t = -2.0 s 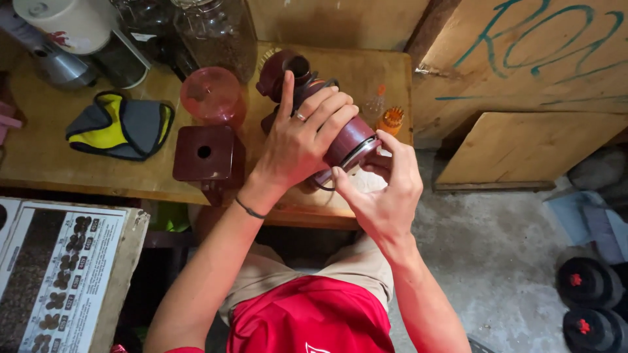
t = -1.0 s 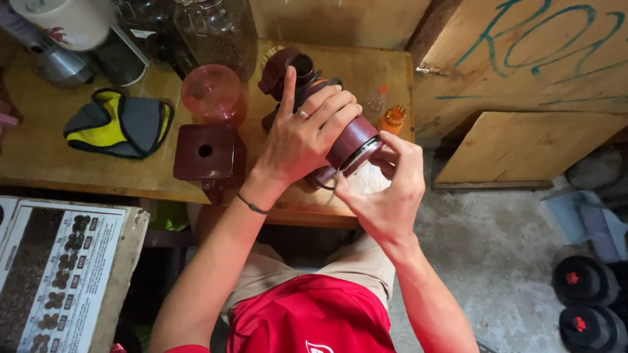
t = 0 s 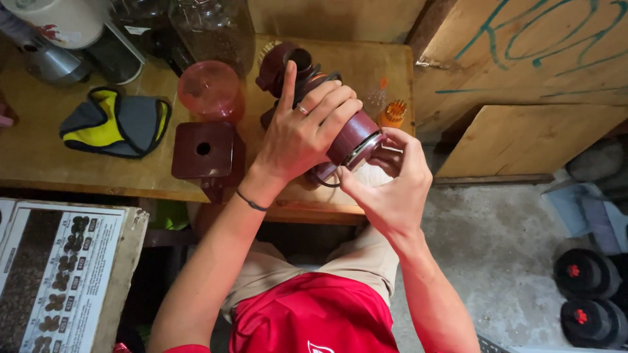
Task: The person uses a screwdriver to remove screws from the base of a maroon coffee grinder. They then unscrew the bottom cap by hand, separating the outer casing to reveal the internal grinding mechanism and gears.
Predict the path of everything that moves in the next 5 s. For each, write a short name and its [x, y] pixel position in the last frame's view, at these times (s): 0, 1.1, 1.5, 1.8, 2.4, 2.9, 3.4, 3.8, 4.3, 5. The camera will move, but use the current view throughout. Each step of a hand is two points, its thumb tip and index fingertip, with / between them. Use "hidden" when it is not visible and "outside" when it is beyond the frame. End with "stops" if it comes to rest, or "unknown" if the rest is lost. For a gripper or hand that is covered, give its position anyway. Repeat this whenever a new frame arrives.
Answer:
left hand: [349, 113]/[355, 101] [344, 109]/[355, 99] [324, 153]/[357, 102] [317, 158]/[361, 103] [340, 171]/[358, 106] [341, 170]/[358, 105] [345, 170]/[357, 104] [367, 166]/[378, 117] [363, 131]/[372, 115] [363, 123]/[374, 115]
right hand: [342, 170]/[382, 134] [336, 171]/[381, 129] [364, 158]/[390, 127] [346, 172]/[382, 132] [344, 165]/[380, 134] [341, 169]/[379, 132] stops

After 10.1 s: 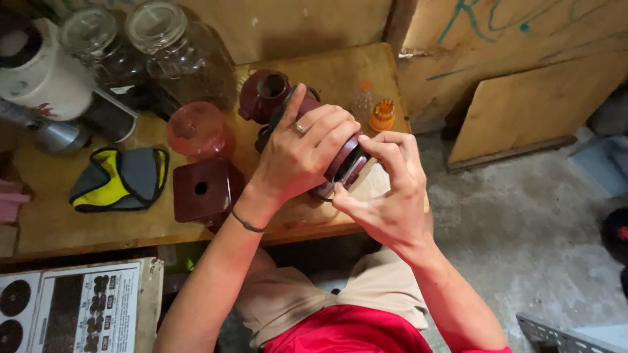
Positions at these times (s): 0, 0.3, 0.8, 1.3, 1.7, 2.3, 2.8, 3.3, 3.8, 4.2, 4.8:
maroon coffee grinder body: [299, 129] [299, 129] [299, 127] [301, 128] [303, 127] [303, 128] [302, 128] [303, 130] [306, 130] [306, 131] [312, 127]
maroon end cap with motor rotor: [353, 168] [354, 169] [356, 169] [362, 172] [364, 172] [365, 174] [362, 172] [361, 173] [364, 174] [384, 193] [397, 189]
left hand: [343, 133]/[353, 124] [344, 132]/[354, 125] [344, 131]/[354, 123] [346, 135]/[355, 125] [343, 136]/[357, 125] [343, 137]/[357, 126] [348, 138]/[358, 127] [352, 149]/[374, 128] [351, 140]/[364, 133] [349, 137]/[360, 129] [353, 139]/[366, 125]
right hand: [339, 187]/[362, 140] [340, 187]/[361, 140] [343, 188]/[362, 137] [347, 193]/[366, 139] [349, 190]/[373, 150] [346, 191]/[371, 150] [343, 190]/[375, 151] [340, 187]/[376, 148] [345, 190]/[371, 147] [371, 207]/[372, 163] [375, 203]/[387, 156]

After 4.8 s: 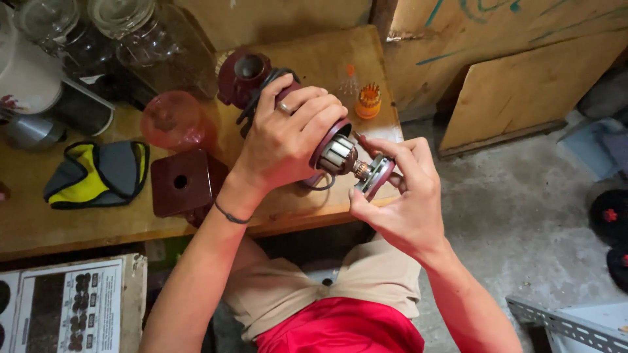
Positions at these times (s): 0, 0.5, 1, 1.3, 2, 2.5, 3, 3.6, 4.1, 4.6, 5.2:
maroon end cap with motor rotor: [377, 177] [375, 174] [377, 178] [381, 180] [382, 183] [386, 189] [389, 192] [390, 187] [393, 188] [400, 186] [415, 184]
left hand: [329, 125]/[341, 111] [332, 131]/[341, 113] [331, 122]/[339, 113] [328, 127]/[340, 111] [328, 123]/[344, 112] [331, 125]/[343, 113] [332, 126]/[346, 115] [338, 136]/[347, 116] stops
right hand: [354, 192]/[365, 143] [355, 189]/[364, 143] [357, 193]/[365, 154] [359, 195]/[368, 156] [362, 197]/[369, 158] [364, 203]/[373, 165] [370, 205]/[380, 163] [358, 202]/[387, 144] [372, 198]/[381, 164] [378, 199]/[387, 164] [391, 198]/[400, 164]

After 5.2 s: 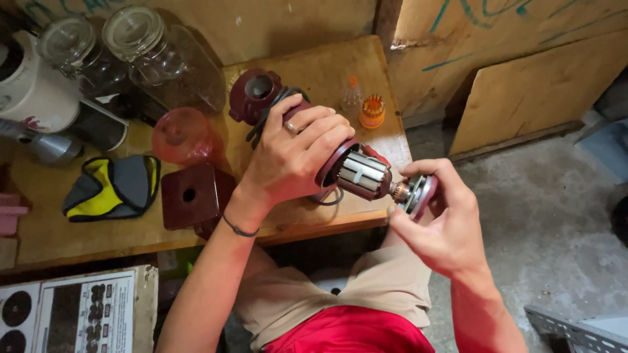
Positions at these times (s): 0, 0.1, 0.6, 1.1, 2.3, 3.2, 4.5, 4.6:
maroon coffee grinder body: [292, 130] [292, 128] [295, 128] [284, 134] [284, 136] [284, 134] [278, 129] [277, 130]
maroon end cap with motor rotor: [419, 197] [418, 200] [425, 190] [404, 203] [370, 255] [361, 256] [347, 245] [346, 247]
left hand: [340, 153]/[349, 132] [338, 145]/[348, 130] [341, 142]/[351, 131] [332, 171]/[337, 146] [329, 161]/[333, 146] [327, 163]/[333, 145] [311, 153]/[319, 145] [314, 154]/[319, 145]
right hand: [395, 211]/[404, 177] [395, 213]/[403, 179] [400, 202]/[408, 172] [379, 215]/[389, 185] [347, 251]/[365, 232] [363, 214]/[355, 194] [315, 198]/[296, 207] [312, 199]/[298, 214]

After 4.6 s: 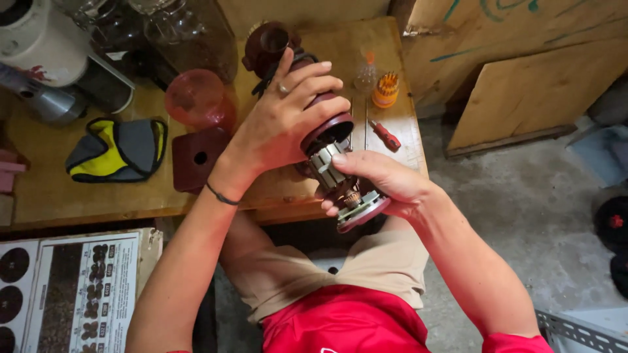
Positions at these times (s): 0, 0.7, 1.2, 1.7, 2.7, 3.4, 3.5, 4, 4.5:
maroon end cap with motor rotor: [363, 212] [370, 206] [379, 195] [376, 194] [372, 198] [375, 191] [374, 192] [376, 190] [374, 186]
left hand: [339, 117]/[346, 107] [345, 119]/[347, 105] [344, 124]/[350, 103] [330, 139]/[338, 90] [323, 169]/[320, 165] [317, 178]/[315, 163] [321, 176]/[318, 165] [326, 184]/[318, 175] [338, 195]/[339, 182]
right hand: [334, 162]/[316, 179] [334, 170]/[327, 169] [351, 152]/[322, 163] [351, 149]/[324, 162] [397, 177]/[372, 167] [359, 211]/[395, 169] [358, 211]/[396, 167] [360, 208]/[397, 169] [369, 195]/[397, 166]

